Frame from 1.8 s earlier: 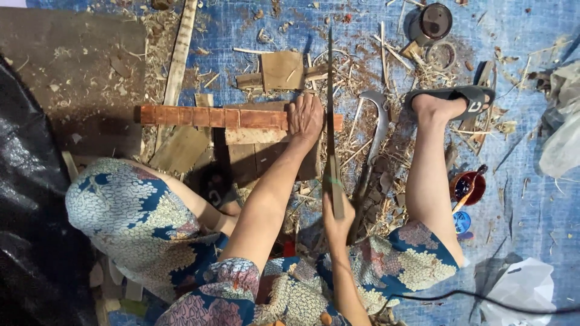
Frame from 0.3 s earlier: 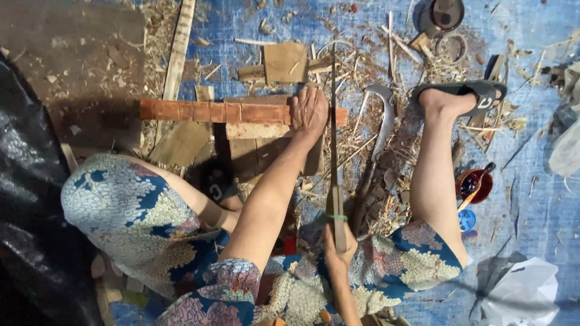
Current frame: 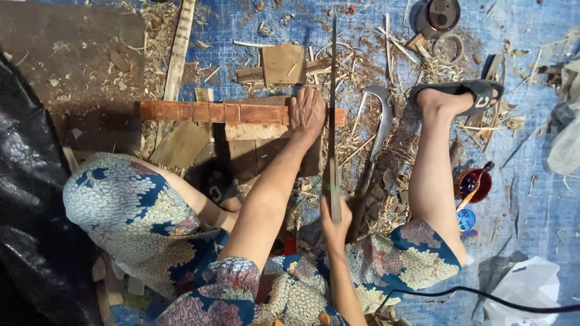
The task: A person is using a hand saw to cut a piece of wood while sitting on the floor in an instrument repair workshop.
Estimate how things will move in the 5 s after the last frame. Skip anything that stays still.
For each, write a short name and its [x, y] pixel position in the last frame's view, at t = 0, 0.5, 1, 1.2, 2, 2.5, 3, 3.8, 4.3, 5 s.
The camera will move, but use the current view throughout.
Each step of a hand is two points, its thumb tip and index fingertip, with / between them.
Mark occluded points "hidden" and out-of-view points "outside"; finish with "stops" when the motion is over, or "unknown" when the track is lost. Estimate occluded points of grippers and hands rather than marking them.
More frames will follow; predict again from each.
hand saw with wooden handle: [332, 134] [331, 148] [334, 155] [333, 118] [334, 147] [334, 144] [339, 154] [333, 150] [334, 151] [336, 139]
left hand: [323, 97]/[317, 102] [321, 95]/[317, 100] [323, 96]/[317, 102] [321, 95]/[317, 100] [322, 94]/[316, 98] [319, 93]/[316, 94] [295, 112]/[289, 93] [290, 117]/[284, 92] [290, 118]/[283, 93] [323, 89]/[318, 86]
right hand: [319, 197]/[322, 203] [322, 207]/[323, 211] [330, 215]/[325, 224] [324, 178]/[325, 181] [326, 206]/[324, 213] [323, 206]/[324, 213] [322, 210]/[327, 210] [317, 210]/[326, 196] [322, 208]/[331, 195] [331, 206]/[334, 207]

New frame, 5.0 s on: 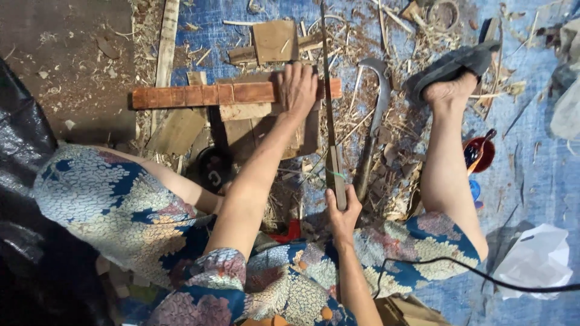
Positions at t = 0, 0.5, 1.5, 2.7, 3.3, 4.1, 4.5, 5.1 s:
hand saw with wooden handle: [330, 122] [328, 111] [330, 107] [328, 91] [331, 132] [328, 104] [327, 97] [327, 99]
left hand: [315, 72]/[309, 68] [314, 72]/[310, 79] stops
right hand: [328, 192]/[332, 192] [330, 168]/[331, 179] [325, 164]/[328, 174] [326, 151]/[327, 148] [327, 190]/[329, 192] [324, 166]/[324, 167] [322, 158]/[323, 158] [327, 161]/[327, 158]

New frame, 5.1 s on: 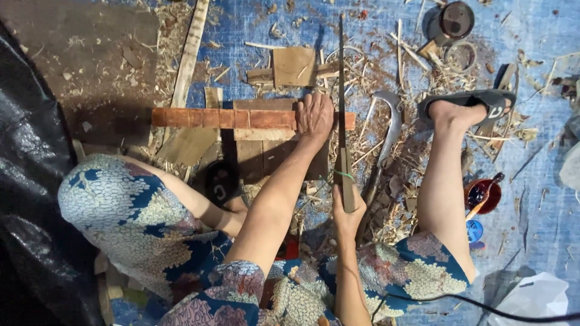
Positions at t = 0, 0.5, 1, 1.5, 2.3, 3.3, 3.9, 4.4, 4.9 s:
hand saw with wooden handle: [343, 127] [343, 127] [343, 140] [342, 145] [342, 124] [344, 129] [344, 158] [345, 159] [345, 140]
right hand: [337, 187]/[337, 183] [335, 185]/[337, 178] [337, 201]/[337, 197] [334, 204]/[331, 207] [332, 182]/[331, 185] [334, 193]/[336, 189] [335, 221]/[335, 224] [336, 222]/[338, 226] [339, 204]/[339, 202]

